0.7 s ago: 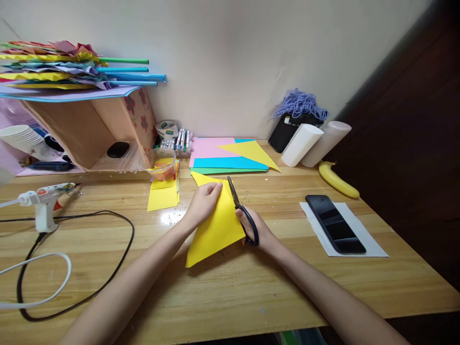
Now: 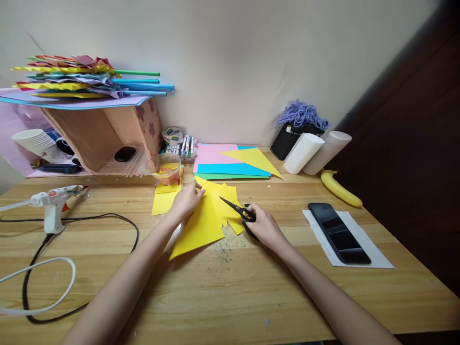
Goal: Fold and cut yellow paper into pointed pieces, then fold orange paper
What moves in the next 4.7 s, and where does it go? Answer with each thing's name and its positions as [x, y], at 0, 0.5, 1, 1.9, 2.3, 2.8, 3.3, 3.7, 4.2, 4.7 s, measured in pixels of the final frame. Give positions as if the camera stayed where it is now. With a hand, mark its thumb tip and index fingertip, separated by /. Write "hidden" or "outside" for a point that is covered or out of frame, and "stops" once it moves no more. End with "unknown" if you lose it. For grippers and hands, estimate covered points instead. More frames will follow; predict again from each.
black scissors: [241, 212] [231, 190] [180, 181] [259, 191] [264, 197] stops
clear plastic tub of scraps: [168, 172] [165, 172] [139, 150] [169, 171] stops
yellow paper triangle: [201, 228] [202, 232] [202, 232] [204, 230] [210, 239] [226, 206] [226, 207] [213, 203] [213, 209] [215, 208]
small yellow paper offcut: [227, 202] [213, 182] [171, 178] [168, 189] stops
left hand: [204, 189]/[203, 190] [162, 177]/[166, 178] [144, 163]/[150, 164] [204, 199]/[196, 196] [205, 221]/[201, 219] [199, 212]/[200, 220] [197, 212]/[196, 220] [200, 220]/[199, 197] [205, 230]/[204, 205] [204, 229]/[204, 212]
right hand: [245, 219]/[248, 217] [218, 194]/[229, 191] [171, 181]/[179, 182] [260, 194]/[265, 192] [221, 213]/[224, 214] [233, 199]/[235, 203] [231, 200]/[232, 204] [224, 212]/[228, 216] [223, 216]/[228, 219] [222, 215]/[231, 218]

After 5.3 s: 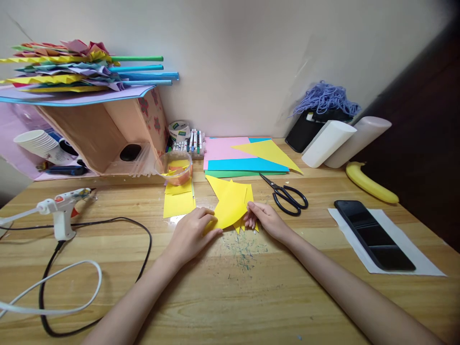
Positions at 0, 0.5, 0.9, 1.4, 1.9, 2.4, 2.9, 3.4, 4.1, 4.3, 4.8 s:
yellow paper triangle: [231, 206] [230, 205] [229, 206] [229, 205] [228, 205] [229, 203] [229, 203] [229, 203] [229, 204] [229, 204] [211, 203]
left hand: [220, 231]/[218, 224] [219, 228]/[217, 225] [220, 230]/[217, 226] [220, 228]/[217, 225] [221, 234]/[216, 227] [218, 232]/[216, 229] [218, 231]/[217, 228] [218, 231]/[217, 227] [218, 232]/[217, 227] [218, 229]/[218, 226] [218, 216]/[217, 218]
right hand: [249, 203]/[246, 219] [241, 215]/[247, 219] [240, 215]/[245, 217] [241, 212]/[244, 216] [243, 209]/[246, 216] [240, 214]/[244, 216] [240, 215]/[244, 217] [241, 214]/[245, 214] [240, 215]/[245, 215] [241, 212]/[243, 206] [231, 241]/[216, 222]

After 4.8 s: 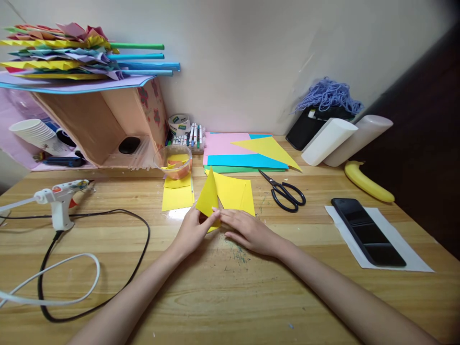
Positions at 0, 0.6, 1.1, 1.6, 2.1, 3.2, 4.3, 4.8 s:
yellow paper triangle: [209, 197] [238, 189] [257, 182] [250, 182] [232, 192] [250, 186] [225, 205] [228, 208]
yellow paper triangle: [229, 191] [229, 191] [229, 191] [229, 191] [220, 211] [218, 197] [212, 192] [222, 201]
left hand: [216, 210]/[216, 212] [231, 231]/[239, 213] [235, 237]/[230, 222] [220, 229]/[223, 221] [224, 221]/[222, 209] [219, 224]/[223, 214] [221, 223]/[224, 224] [228, 230]/[224, 217]
right hand: [228, 234]/[214, 215] [251, 200]/[245, 189] [265, 188]/[257, 182] [258, 190]/[249, 185] [245, 203]/[234, 194] [262, 191]/[249, 189] [229, 219]/[231, 211] [229, 219]/[230, 214]

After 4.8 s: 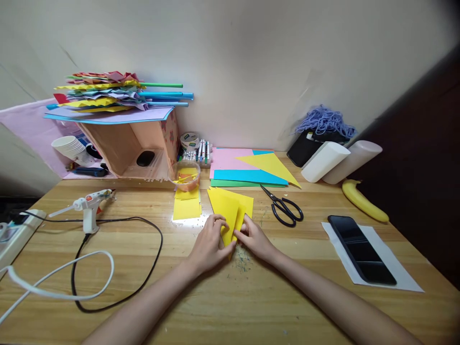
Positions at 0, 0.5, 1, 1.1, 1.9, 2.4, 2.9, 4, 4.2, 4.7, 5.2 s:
yellow paper triangle: [232, 221] [232, 225] [229, 214] [227, 212] [226, 215] [229, 219] [229, 219] [228, 214] [228, 213] [232, 216] [233, 216]
left hand: [232, 241]/[229, 230] [230, 244]/[233, 223] [226, 232]/[228, 219] [228, 233]/[228, 219] [232, 240]/[227, 221] [235, 243]/[232, 225] [233, 240]/[231, 225] [231, 235]/[232, 231] [231, 237]/[232, 232] [229, 234]/[230, 229] [230, 234]/[230, 228]
right hand: [233, 231]/[234, 226] [235, 232]/[232, 224] [236, 230]/[233, 215] [236, 232]/[232, 215] [237, 230]/[233, 226] [236, 232]/[236, 232] [235, 234]/[236, 232] [234, 235]/[234, 231] [234, 233]/[235, 225] [237, 233]/[232, 220] [237, 232]/[231, 220]

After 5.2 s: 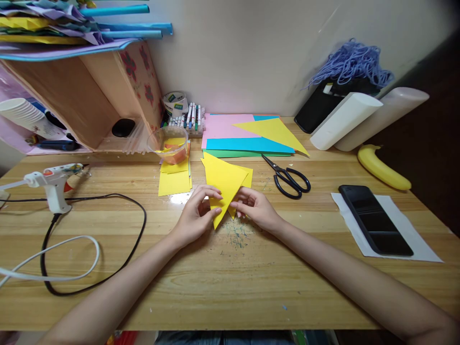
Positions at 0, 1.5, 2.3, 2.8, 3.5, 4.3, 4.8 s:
yellow paper triangle: [225, 188] [229, 193] [227, 188] [233, 192] [211, 180] [225, 194] [235, 203]
yellow paper triangle: [224, 186] [229, 191] [227, 186] [232, 190] [209, 178] [224, 192] [233, 201]
yellow paper triangle: [241, 177] [241, 177] [241, 177] [241, 177] [241, 177] [232, 220] [231, 172]
left hand: [222, 209]/[221, 201] [228, 219]/[221, 190] [218, 215]/[216, 182] [224, 219]/[220, 183] [195, 198]/[200, 178] unknown
right hand: [231, 205]/[223, 193] [230, 215]/[225, 214] [228, 213]/[222, 212] [229, 213]/[224, 205] [235, 202]/[232, 201] [241, 196]/[241, 178] [245, 185]/[244, 179]

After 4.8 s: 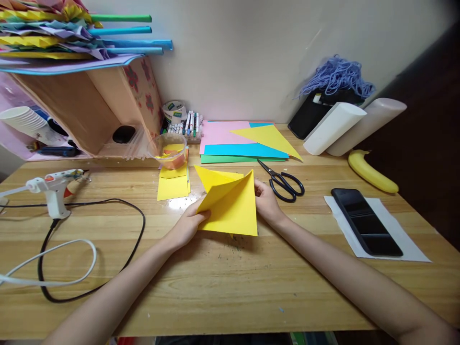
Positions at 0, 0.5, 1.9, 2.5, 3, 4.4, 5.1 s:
yellow paper triangle: [231, 207] [202, 184] [223, 196] [221, 194] [220, 192] [208, 186] [225, 197]
yellow paper triangle: [230, 205] [201, 182] [223, 195] [221, 193] [219, 192] [208, 184] [225, 196]
yellow paper triangle: [226, 177] [237, 178] [224, 194] [222, 192] [218, 190] [207, 182] [225, 195]
yellow paper triangle: [237, 178] [237, 178] [237, 178] [237, 178] [237, 181] [238, 191] [228, 189]
left hand: [209, 212]/[218, 200] [190, 203]/[193, 180] [223, 219]/[215, 186] [220, 212]/[211, 186] [208, 208]/[213, 187] [202, 206]/[201, 180] [215, 219]/[223, 190]
right hand: [241, 189]/[241, 183] [253, 178]/[254, 173] [233, 203]/[228, 189] [246, 186]/[230, 183] [235, 199]/[231, 184] [248, 183]/[251, 174] [237, 194]/[241, 179]

